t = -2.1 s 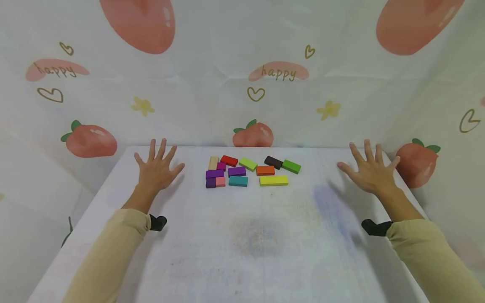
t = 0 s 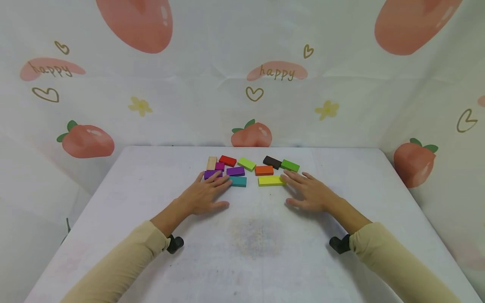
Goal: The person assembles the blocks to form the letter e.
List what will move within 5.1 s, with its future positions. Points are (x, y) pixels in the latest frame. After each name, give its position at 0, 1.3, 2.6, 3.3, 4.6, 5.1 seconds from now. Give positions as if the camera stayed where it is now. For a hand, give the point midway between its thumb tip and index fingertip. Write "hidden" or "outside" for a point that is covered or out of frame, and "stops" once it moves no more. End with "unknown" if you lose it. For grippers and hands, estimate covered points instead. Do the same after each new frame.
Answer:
teal block: (238, 181) hidden hidden (265, 211) hidden (265, 212)
long yellow block: (272, 180) (282, 193) (289, 206) (290, 210) stops
right hand: (282, 190) (294, 208) (300, 223) (300, 229) (301, 233) (303, 233)

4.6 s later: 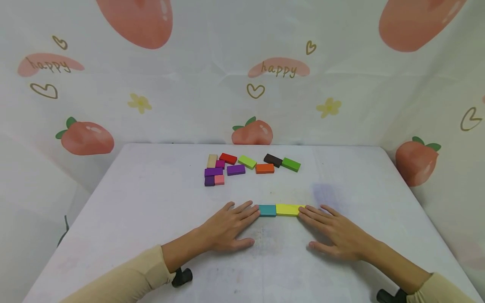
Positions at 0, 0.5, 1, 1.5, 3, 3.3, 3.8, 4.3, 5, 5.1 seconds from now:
small pink block: (219, 179) (219, 179) (219, 179) (219, 179) (233, 190) (240, 199) (246, 205) (248, 209) stops

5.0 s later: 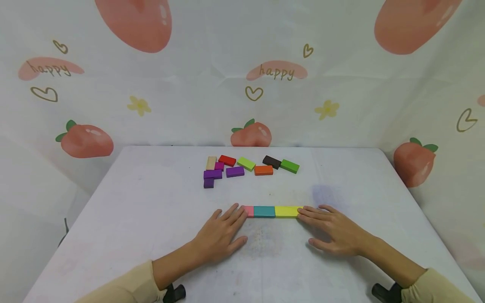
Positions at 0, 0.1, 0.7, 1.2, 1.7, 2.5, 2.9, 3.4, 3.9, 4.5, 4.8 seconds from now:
green block: (289, 167) (289, 167) (289, 167) (289, 167) (289, 167) (289, 167) (289, 167) (292, 168) (294, 175) (299, 182) (300, 185)
right hand: (302, 230) (302, 230) (302, 230) (302, 228) (301, 218) (294, 175) (294, 172) (297, 176) (304, 181) (306, 193) (308, 196)

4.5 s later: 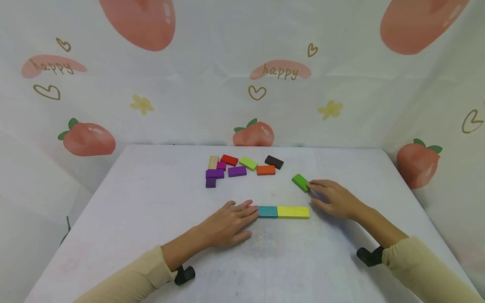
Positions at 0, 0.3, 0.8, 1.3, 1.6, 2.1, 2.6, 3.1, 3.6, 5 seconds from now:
green block: (302, 183) (303, 185) (304, 191) (305, 193) stops
right hand: (309, 194) (311, 197) (312, 204) (312, 208) (311, 211) (312, 213) (311, 214) (311, 215) (309, 226) (310, 225)

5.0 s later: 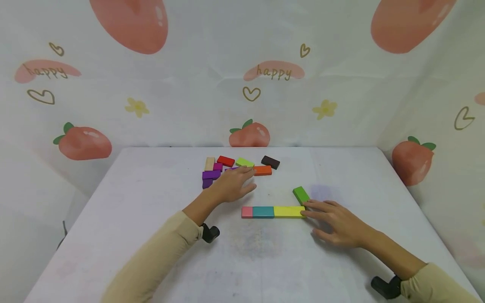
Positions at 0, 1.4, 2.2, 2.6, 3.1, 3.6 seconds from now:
orange block: (262, 170) hidden (284, 179) (286, 181) stops

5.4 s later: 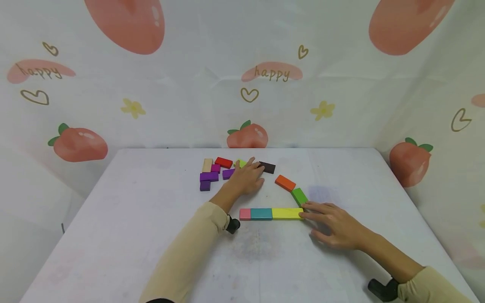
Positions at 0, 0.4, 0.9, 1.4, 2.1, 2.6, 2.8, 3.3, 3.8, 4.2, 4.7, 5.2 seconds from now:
dark brown block: (267, 167) (265, 171) (263, 176) hidden hidden (265, 178) stops
light lime block: (242, 163) (242, 163) (242, 163) (242, 163) (242, 163) (242, 163) (242, 163) (244, 167) (246, 172) (244, 176) (244, 178) (245, 182)
left hand: (262, 174) (260, 181) (259, 187) unknown

